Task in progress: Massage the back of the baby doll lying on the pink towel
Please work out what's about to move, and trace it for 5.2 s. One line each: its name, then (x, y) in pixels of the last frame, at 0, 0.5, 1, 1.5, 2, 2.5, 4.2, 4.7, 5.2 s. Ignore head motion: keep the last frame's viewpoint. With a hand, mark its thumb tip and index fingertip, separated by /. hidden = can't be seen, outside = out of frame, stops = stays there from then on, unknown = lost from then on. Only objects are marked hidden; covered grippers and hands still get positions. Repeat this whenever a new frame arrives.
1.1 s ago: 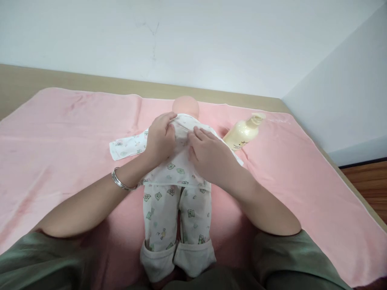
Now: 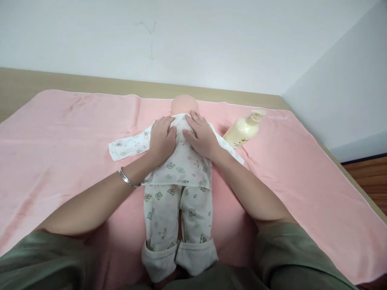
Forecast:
left hand: (173, 126)/(178, 119) (173, 127)/(180, 122) (173, 127)/(180, 126) (174, 127)/(177, 132) (174, 127)/(179, 129) (177, 129)/(180, 122) (175, 125)/(181, 120) (181, 133)/(182, 124) (179, 128)/(178, 118)
right hand: (182, 130)/(182, 116) (181, 132)/(178, 119) (180, 135)/(173, 123) (179, 139)/(168, 125) (180, 138)/(171, 122) (184, 131)/(180, 116) (183, 137)/(188, 122) (187, 129)/(193, 117) (188, 128)/(189, 117)

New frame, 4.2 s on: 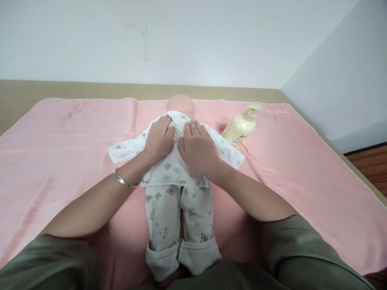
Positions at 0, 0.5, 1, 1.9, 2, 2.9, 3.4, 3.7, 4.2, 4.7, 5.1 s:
left hand: (172, 126)/(178, 120) (179, 133)/(180, 124) (176, 129)/(175, 118) (178, 133)/(181, 122) (176, 130)/(180, 120) (178, 126)/(176, 128) (178, 127)/(176, 131) (179, 131)/(178, 131) (177, 125)/(175, 131) unknown
right hand: (181, 137)/(185, 121) (185, 129)/(190, 117) (186, 127)/(186, 116) (184, 128)/(185, 118) (183, 130)/(184, 122) (186, 129)/(188, 134) (184, 135)/(189, 129) (186, 128)/(188, 131) (182, 135)/(186, 128) (182, 129)/(187, 118) (184, 125)/(187, 125)

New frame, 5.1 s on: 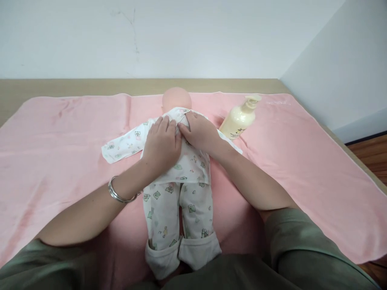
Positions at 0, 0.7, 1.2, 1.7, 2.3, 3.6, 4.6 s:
left hand: (177, 130)/(177, 123) (173, 129)/(176, 129) (172, 126)/(173, 125) (169, 118)/(170, 120) (175, 123)/(172, 122) (171, 122)/(170, 113) (176, 130)/(174, 117)
right hand: (180, 121)/(184, 120) (186, 121)/(186, 127) (187, 124)/(185, 125) (179, 135)/(181, 127) (182, 129)/(182, 133) (177, 124)/(184, 110) (182, 119)/(184, 110)

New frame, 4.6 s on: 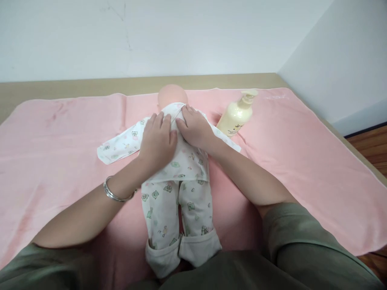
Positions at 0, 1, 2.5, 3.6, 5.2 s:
left hand: (172, 129)/(170, 115) (166, 121)/(171, 117) (168, 123)/(171, 118) (166, 121)/(172, 117) (172, 133)/(171, 114)
right hand: (179, 117)/(180, 107) (174, 129)/(180, 116) (173, 124)/(177, 108) (173, 129)/(177, 112) (181, 118)/(181, 110)

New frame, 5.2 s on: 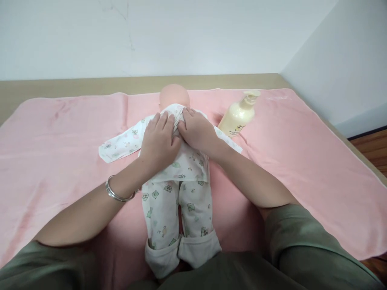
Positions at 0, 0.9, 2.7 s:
left hand: (172, 133)/(172, 114) (161, 123)/(170, 115) (151, 113)/(155, 106)
right hand: (182, 118)/(182, 110) (171, 128)/(165, 111) (185, 123)/(192, 130)

